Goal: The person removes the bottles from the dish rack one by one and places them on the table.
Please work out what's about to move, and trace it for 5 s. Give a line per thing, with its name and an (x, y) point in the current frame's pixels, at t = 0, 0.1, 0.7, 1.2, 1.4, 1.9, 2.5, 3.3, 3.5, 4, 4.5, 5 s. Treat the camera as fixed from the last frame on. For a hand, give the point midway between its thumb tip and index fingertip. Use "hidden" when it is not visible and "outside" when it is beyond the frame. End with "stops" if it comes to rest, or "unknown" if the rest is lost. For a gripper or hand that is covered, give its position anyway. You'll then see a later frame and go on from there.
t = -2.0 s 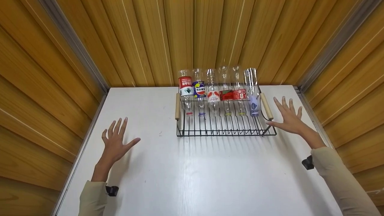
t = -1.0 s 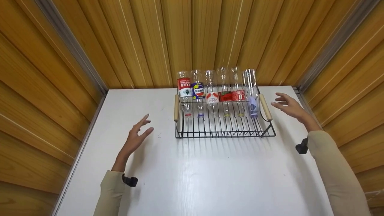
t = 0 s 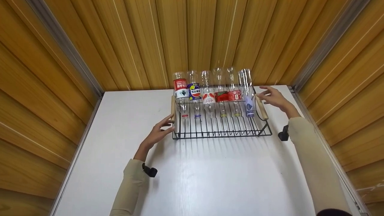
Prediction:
clear bottle with purple label: (247, 93) (247, 93) (247, 93) (247, 93) (247, 93) (247, 91) (249, 86) (250, 84) (249, 85) (240, 90) (231, 96) (226, 101)
left hand: (177, 123) (178, 123) (178, 123) (178, 123) (178, 123) (178, 123) (178, 123) (178, 123) (178, 123) (178, 122) (178, 122) (172, 114)
right hand: (262, 93) (261, 93) (255, 91) (252, 92) (251, 92) (251, 90) (252, 85) (254, 84) (253, 85) (245, 93) (239, 100) (236, 104)

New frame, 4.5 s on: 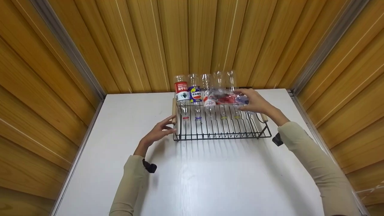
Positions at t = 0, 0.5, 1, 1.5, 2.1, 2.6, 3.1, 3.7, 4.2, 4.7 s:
clear bottle with purple label: (231, 98) (226, 103) (218, 109) (212, 114) (211, 119) (211, 118) (209, 115) (196, 115) (185, 107) (164, 100)
left hand: (179, 124) (173, 116) (184, 111) (197, 117) (207, 122) (206, 123) (198, 122) (186, 121) (176, 120) (165, 115)
right hand: (239, 103) (236, 107) (224, 113) (220, 118) (217, 123) (221, 121) (237, 112) (263, 106) (265, 112) (266, 113)

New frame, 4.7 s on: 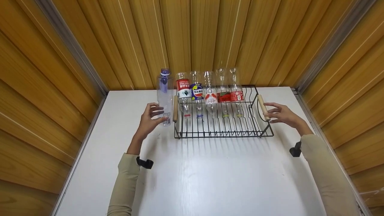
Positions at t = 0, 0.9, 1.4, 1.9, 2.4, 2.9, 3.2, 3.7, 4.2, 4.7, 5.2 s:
left hand: (167, 113) (163, 110) (167, 110) (169, 110) (170, 108) (166, 109) (162, 114) (171, 119) (181, 119) stops
right hand: (268, 111) (268, 112) (267, 112) (267, 112) (267, 112) (267, 112) (267, 112) (268, 112) (268, 112) (268, 114) (262, 100)

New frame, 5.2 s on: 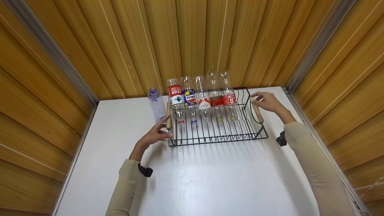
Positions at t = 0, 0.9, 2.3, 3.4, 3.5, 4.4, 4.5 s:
clear Coca-Cola bottle with red and white label: (229, 98) (230, 97) (235, 97) (237, 94) (236, 95) (214, 110) (213, 110)
right hand: (254, 102) (236, 103) (237, 103) (243, 102) (242, 102) (229, 114) (229, 115)

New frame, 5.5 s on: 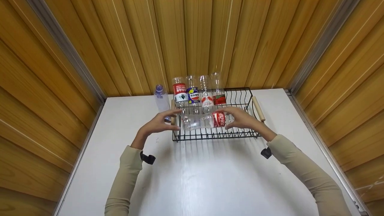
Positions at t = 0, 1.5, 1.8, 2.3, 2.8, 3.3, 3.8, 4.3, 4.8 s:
clear Coca-Cola bottle with red and white label: (209, 120) (198, 125) (188, 117) (176, 114) (164, 110) (148, 107) (139, 109) (144, 113) (148, 112)
left hand: (184, 121) (188, 130) (178, 125) (168, 122) (161, 122) (155, 122) (148, 122) (152, 123) (154, 121)
right hand: (224, 122) (236, 115) (250, 110) (262, 109) (263, 113) stops

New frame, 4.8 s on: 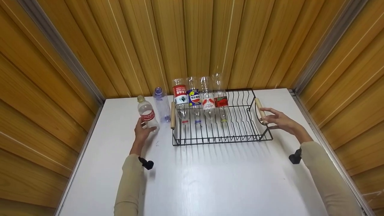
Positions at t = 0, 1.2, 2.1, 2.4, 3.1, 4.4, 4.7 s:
left hand: (154, 124) (155, 119) (154, 122) (169, 124) (179, 128) stops
right hand: (266, 115) (266, 116) (265, 115) (266, 115) (266, 115) (233, 103) (229, 106)

